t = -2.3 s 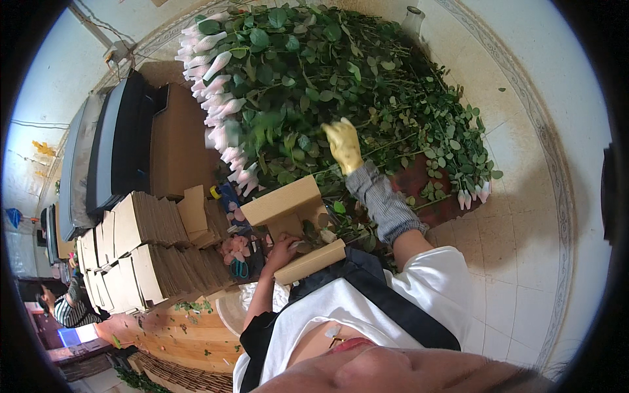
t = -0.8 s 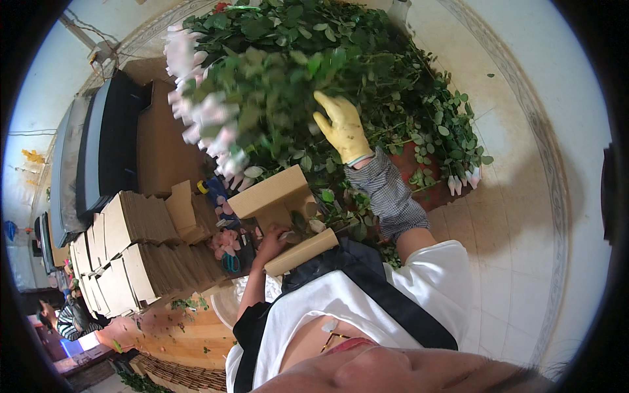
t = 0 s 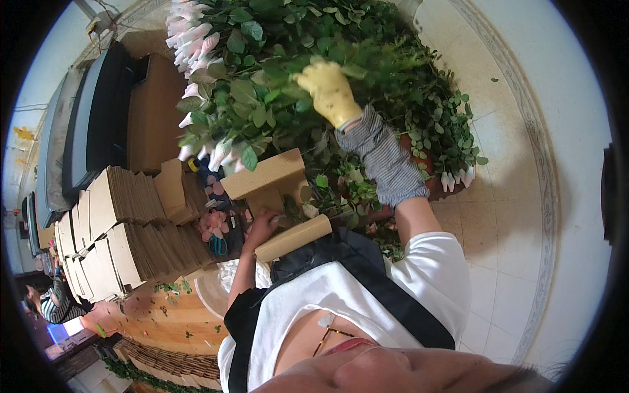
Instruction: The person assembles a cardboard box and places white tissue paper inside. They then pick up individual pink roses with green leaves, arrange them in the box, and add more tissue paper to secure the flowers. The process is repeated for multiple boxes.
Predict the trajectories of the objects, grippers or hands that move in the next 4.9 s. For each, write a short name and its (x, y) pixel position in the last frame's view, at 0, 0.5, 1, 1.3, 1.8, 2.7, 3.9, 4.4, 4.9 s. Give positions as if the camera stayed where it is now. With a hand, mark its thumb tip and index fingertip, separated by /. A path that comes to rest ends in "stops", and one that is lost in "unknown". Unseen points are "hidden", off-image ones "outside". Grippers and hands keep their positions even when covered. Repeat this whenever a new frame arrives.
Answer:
bunch of pink roses: (280, 98) (271, 52) (266, 68) (273, 96) hidden hidden hidden hidden hidden
pink rose with leafy stem: hidden hidden hidden hidden hidden (301, 138) (313, 212) (320, 216) (320, 216)
left hand: (277, 222)/(279, 214) (278, 224)/(279, 215) (277, 227)/(277, 218) (275, 224)/(277, 215) (277, 222)/(277, 214) (281, 237)/(283, 230) (287, 234)/(288, 228) (280, 231)/(281, 223) (278, 231)/(280, 222)
right hand: (310, 83)/(301, 81) (305, 31)/(309, 14) (288, 47)/(282, 37) (295, 64)/(295, 48) (310, 227)/(306, 221) (316, 110)/(312, 102) (356, 206)/(347, 201) (351, 207)/(344, 196) (356, 134)/(352, 126)

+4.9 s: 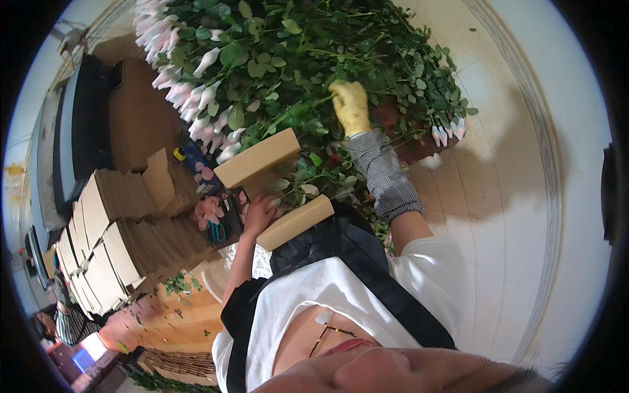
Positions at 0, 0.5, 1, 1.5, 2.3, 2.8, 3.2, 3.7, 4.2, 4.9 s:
pink rose with leafy stem: (300, 108) (310, 79) (282, 155) (323, 165) (330, 173) (320, 169) (320, 169) (320, 169) hidden hidden
pink rose with leafy stem: hidden hidden hidden hidden hidden (259, 63) (249, 48) (269, 25) (179, 160) (138, 169)
right hand: (338, 97)/(332, 89) (375, 75)/(366, 59) (357, 117)/(336, 108) (380, 152)/(376, 150) (375, 153)/(372, 147) (309, 82)/(304, 71) (310, 74)/(307, 71) (282, 48)/(273, 38) (286, 90)/(285, 66) (178, 156)/(173, 151)

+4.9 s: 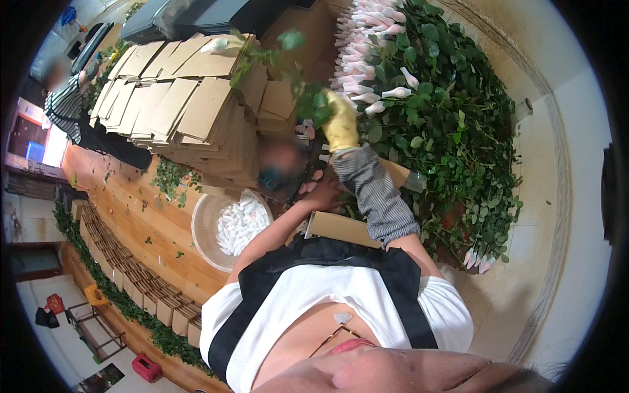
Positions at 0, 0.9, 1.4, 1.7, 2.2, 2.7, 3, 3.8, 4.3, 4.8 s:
pink rose with leafy stem: (285, 74) (383, 198) (392, 194) (392, 194) (392, 194) (392, 194) (392, 194) hidden hidden hidden
pink rose with leafy stem: hidden hidden (445, 110) (445, 110) (472, 105) (500, 137) (512, 122) (383, 194) (380, 193) hidden
pink rose with leafy stem: hidden hidden hidden hidden hidden (467, 142) (467, 142) (467, 142) (428, 182) (496, 156)
left hand: (339, 206)/(339, 195) (338, 207)/(342, 188) (334, 201)/(336, 182) (328, 203)/(330, 183) (332, 202)/(333, 183) (339, 200)/(341, 183) (340, 200)/(342, 182) (342, 201)/(352, 180) stops
right hand: (324, 99)/(323, 93) (422, 223)/(420, 217) (406, 215)/(410, 205) (457, 127)/(465, 115) (499, 129)/(503, 125) (504, 166)/(509, 162) (507, 154)/(507, 144) (403, 207)/(404, 202) (430, 198)/(437, 197) (515, 172)/(524, 165)

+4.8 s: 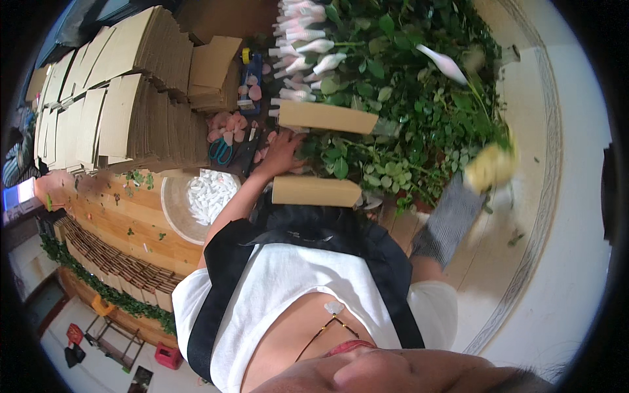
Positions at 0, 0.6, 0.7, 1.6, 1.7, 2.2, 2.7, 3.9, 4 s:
pink rose with leafy stem: (482, 113) (347, 140) (347, 140) (342, 149) hidden hidden hidden hidden hidden
left hand: (304, 161)/(304, 135) (300, 161)/(299, 141) (299, 162)/(297, 141) (282, 160)/(280, 145) (272, 160)/(270, 154) (285, 168)/(282, 173) (289, 160)/(286, 160) (294, 141)/(291, 139) (292, 140)/(289, 138)
right hand: (504, 133)/(514, 125) (378, 151)/(383, 143) (385, 151)/(388, 141) (378, 162)/(383, 147) (362, 166)/(360, 147) (313, 172)/(317, 169) (317, 165)/(322, 164) (322, 140)/(325, 129) (323, 140)/(325, 128)

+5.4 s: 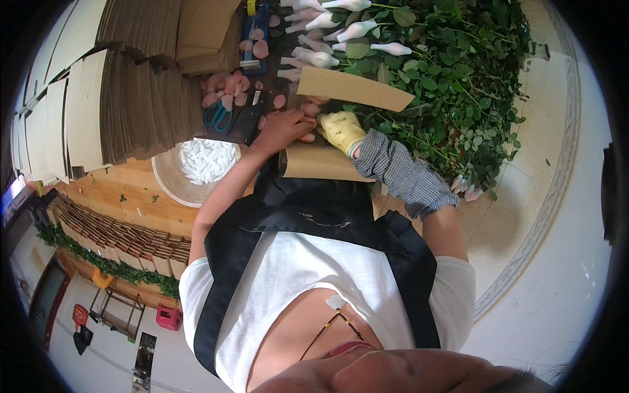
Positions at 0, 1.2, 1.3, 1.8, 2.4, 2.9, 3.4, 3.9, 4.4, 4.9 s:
left hand: (307, 135)/(312, 126) (303, 136)/(301, 125) (303, 140)/(300, 127) (304, 139)/(301, 129) (310, 109)/(301, 95) (308, 109)/(302, 97) (310, 112)/(312, 117) (317, 113)/(315, 111) (321, 113)/(316, 108) (330, 113)/(333, 112)
right hand: (322, 127)/(325, 125) (310, 138)/(317, 128) (315, 131)/(321, 122) (320, 110)/(323, 102) (328, 115)/(326, 100) (320, 107)/(312, 92) (326, 118)/(320, 96) (289, 37)/(276, 4) outside (525, 41)/(530, 21)

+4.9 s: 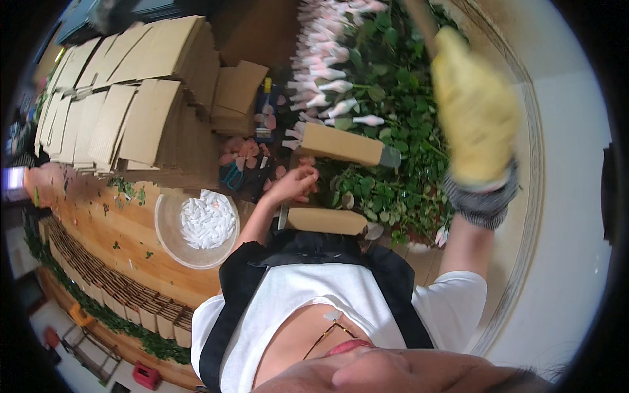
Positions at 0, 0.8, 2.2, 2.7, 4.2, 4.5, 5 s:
large corrugated cardboard sheet: (423, 25) (346, 131) (360, 128) stops
small folded cardboard piece: hidden (235, 85) (304, 181) (299, 180) (294, 171) (297, 173) hidden
small bunch of pink roses: hidden hidden hidden hidden (410, 90) (443, 97) (397, 191)
left hand: (326, 177)/(328, 178) (296, 187)/(287, 193) (301, 174)/(298, 175) (296, 168)/(284, 168) (303, 195)/(298, 183) (302, 198)/(298, 188) (312, 183)/(309, 172)
right hand: (447, 83)/(451, 67) (328, 199)/(322, 173) (323, 188)/(317, 175) (316, 195)/(314, 169) (422, 94)/(416, 78) (477, 118)/(474, 113) (451, 202)/(452, 192)

